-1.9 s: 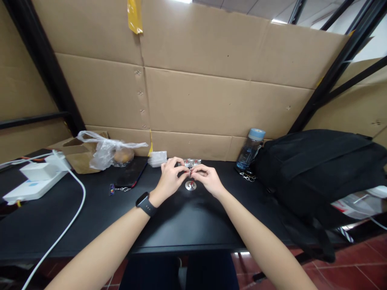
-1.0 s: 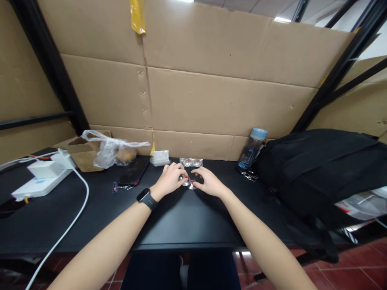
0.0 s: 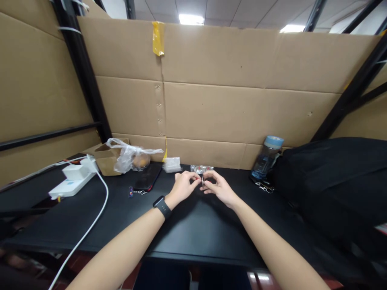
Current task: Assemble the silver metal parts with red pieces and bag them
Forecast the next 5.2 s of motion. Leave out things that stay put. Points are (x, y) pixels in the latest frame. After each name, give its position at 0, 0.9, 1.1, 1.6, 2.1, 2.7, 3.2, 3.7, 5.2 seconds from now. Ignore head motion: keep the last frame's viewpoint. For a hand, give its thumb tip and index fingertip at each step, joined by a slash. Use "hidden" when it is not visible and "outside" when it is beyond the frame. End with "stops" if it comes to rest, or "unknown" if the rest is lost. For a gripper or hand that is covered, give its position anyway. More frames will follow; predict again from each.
silver metal disc with red stem: (201, 180) (206, 180) (207, 181) (210, 178) (211, 179) (217, 174) (214, 183) (213, 193) (204, 186)
silver metal disc: (203, 180) (208, 180) (208, 181) (211, 178) (212, 179) (218, 174) (215, 183) (214, 193) hidden
small clear plastic bag: hidden hidden hidden hidden (170, 166) (182, 160) (201, 185) (200, 186) (199, 190)
left hand: (201, 180)/(201, 181) (166, 166)/(167, 164) (169, 169)/(169, 168) (172, 174)/(170, 167) (169, 171)/(169, 170) (184, 168)/(184, 169) (201, 203)/(206, 196) (197, 207)/(205, 199) (192, 196)/(201, 195)
right hand: (206, 182)/(204, 177) (206, 188)/(204, 174) (207, 189)/(204, 175) (210, 187)/(208, 173) (211, 187)/(209, 174) (215, 181)/(213, 169) (212, 188)/(212, 180) (211, 201)/(211, 197) (206, 187)/(205, 185)

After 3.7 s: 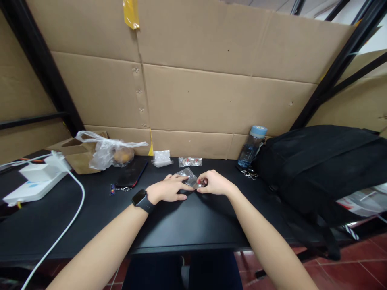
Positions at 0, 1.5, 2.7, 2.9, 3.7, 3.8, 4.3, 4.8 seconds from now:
silver metal disc with red stem: (200, 183) (191, 177) (190, 177) (191, 178) (194, 177) (195, 176) (195, 177) (204, 168)
small clear plastic bag: (188, 177) (187, 181) (190, 178) (191, 178) (193, 178) (194, 177) (194, 178) (202, 169)
left hand: (185, 198)/(193, 190) (179, 188)/(188, 186) (187, 179)/(187, 179) (187, 175)/(186, 179) (186, 178)/(185, 180) stops
right hand: (199, 191)/(198, 187) (193, 178)/(193, 176) (194, 180)/(192, 178) (195, 174)/(193, 178) (198, 179)/(197, 171) (198, 178)/(198, 170) (199, 178)/(200, 177) (207, 169)/(208, 169)

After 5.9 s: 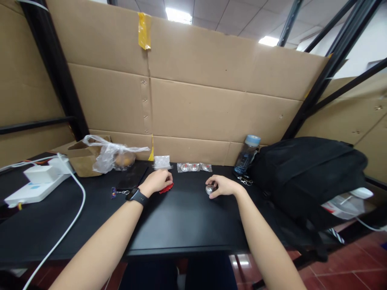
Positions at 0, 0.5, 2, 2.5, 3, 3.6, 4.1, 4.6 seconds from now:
silver metal disc: (210, 189) (210, 189) (210, 183) (195, 177) (195, 177) (194, 179) (194, 179) (193, 182)
small red piece: hidden hidden (181, 173) (192, 175) (192, 177) (191, 177) (192, 179) (193, 181)
left hand: (171, 181)/(171, 183) (171, 181)/(172, 183) (182, 176)/(184, 174) (193, 176)/(193, 177) (193, 177)/(194, 178) (192, 178)/(193, 179) (191, 181)/(193, 182) (194, 188)/(196, 180)
right hand: (212, 198)/(206, 185) (214, 195)/(209, 185) (211, 191)/(209, 180) (193, 187)/(195, 172) (193, 184)/(197, 178) (194, 180)/(193, 181) (194, 181)/(195, 183) (196, 184)/(196, 185)

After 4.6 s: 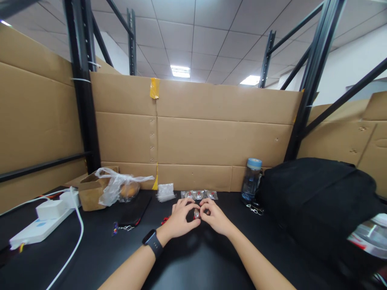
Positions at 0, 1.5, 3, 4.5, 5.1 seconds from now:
silver metal disc: (197, 213) (198, 222) (198, 222) (192, 219) (190, 211)
small red piece: (197, 212) (198, 218) (198, 218) (190, 213) (187, 210)
silver metal disc: hidden (216, 220) (197, 205) (199, 222) (197, 210)
small red piece: hidden hidden (195, 205) (199, 219) (199, 209)
left hand: (199, 221)/(200, 210) (181, 206)/(186, 205) (195, 205)/(196, 205) (192, 214)/(192, 215) (188, 211)/(188, 211)
right hand: (201, 216)/(200, 217) (219, 229)/(211, 216) (197, 214)/(199, 199) (199, 217)/(196, 205) (201, 209)/(200, 211)

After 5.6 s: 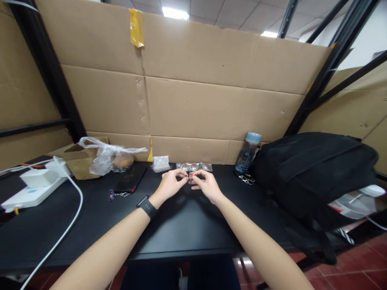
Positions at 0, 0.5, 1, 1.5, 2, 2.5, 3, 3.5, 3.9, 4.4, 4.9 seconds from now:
silver metal disc: (189, 177) (191, 178) (194, 174) (201, 172) (209, 168) (208, 171) (200, 188) (192, 190) (187, 190) (188, 187) (189, 183)
small red piece: (187, 177) (188, 178) (191, 174) (197, 172) (206, 168) (204, 171) (198, 187) (192, 188) hidden hidden hidden
silver metal disc: (191, 177) (193, 178) (196, 174) (202, 172) (210, 168) (209, 171) (201, 189) (194, 191) hidden hidden hidden
small clear plastic bag: hidden hidden hidden (152, 163) (196, 186) (194, 186) (187, 183) (185, 185) (184, 186) (188, 189) (190, 186)
left hand: (188, 178)/(188, 178) (188, 179)/(190, 178) (159, 165)/(163, 161) (153, 160)/(154, 159) (189, 194)/(194, 193) (189, 193)/(188, 194) (183, 194)/(194, 195) (175, 195)/(191, 201) (176, 196)/(192, 203) (171, 195)/(189, 200) (184, 186)/(183, 187)
right hand: (192, 177)/(193, 176) (193, 179)/(191, 172) (196, 178)/(195, 169) (201, 174)/(200, 165) (205, 173)/(205, 164) (205, 175)/(205, 167) (199, 197)/(196, 189) (191, 199)/(193, 193) (191, 194)/(191, 193) (190, 184)/(191, 181) (194, 187)/(193, 186)

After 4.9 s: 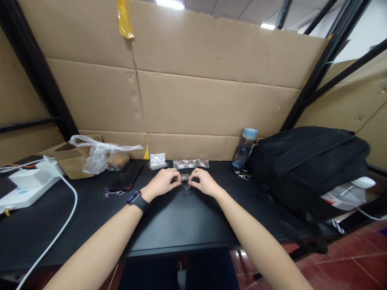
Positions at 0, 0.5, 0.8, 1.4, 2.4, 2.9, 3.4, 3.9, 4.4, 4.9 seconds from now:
silver metal disc: (185, 180) (185, 179) (187, 181) (186, 176) (198, 162) (196, 163) (200, 163) stops
small red piece: hidden hidden hidden (187, 176) (199, 162) hidden hidden hidden hidden hidden
small clear plastic bag: (186, 182) (185, 179) (187, 181) (186, 177) (198, 162) (196, 163) (200, 163) stops
left hand: (180, 183)/(179, 183) (176, 181)/(178, 173) (182, 182)/(182, 181) (180, 175)/(180, 179) (166, 170)/(167, 173) (163, 183)/(163, 184) (165, 178)/(165, 180) (177, 174)/(176, 175) (178, 173)/(178, 174) (183, 173)/(182, 174)
right hand: (190, 184)/(190, 183) (193, 180)/(190, 173) (192, 186)/(188, 181) (191, 175)/(190, 174) (200, 164)/(203, 166) (203, 164)/(204, 162) (208, 192)/(205, 181) (208, 190)/(205, 183) (211, 192)/(206, 184) (207, 189)/(203, 180)

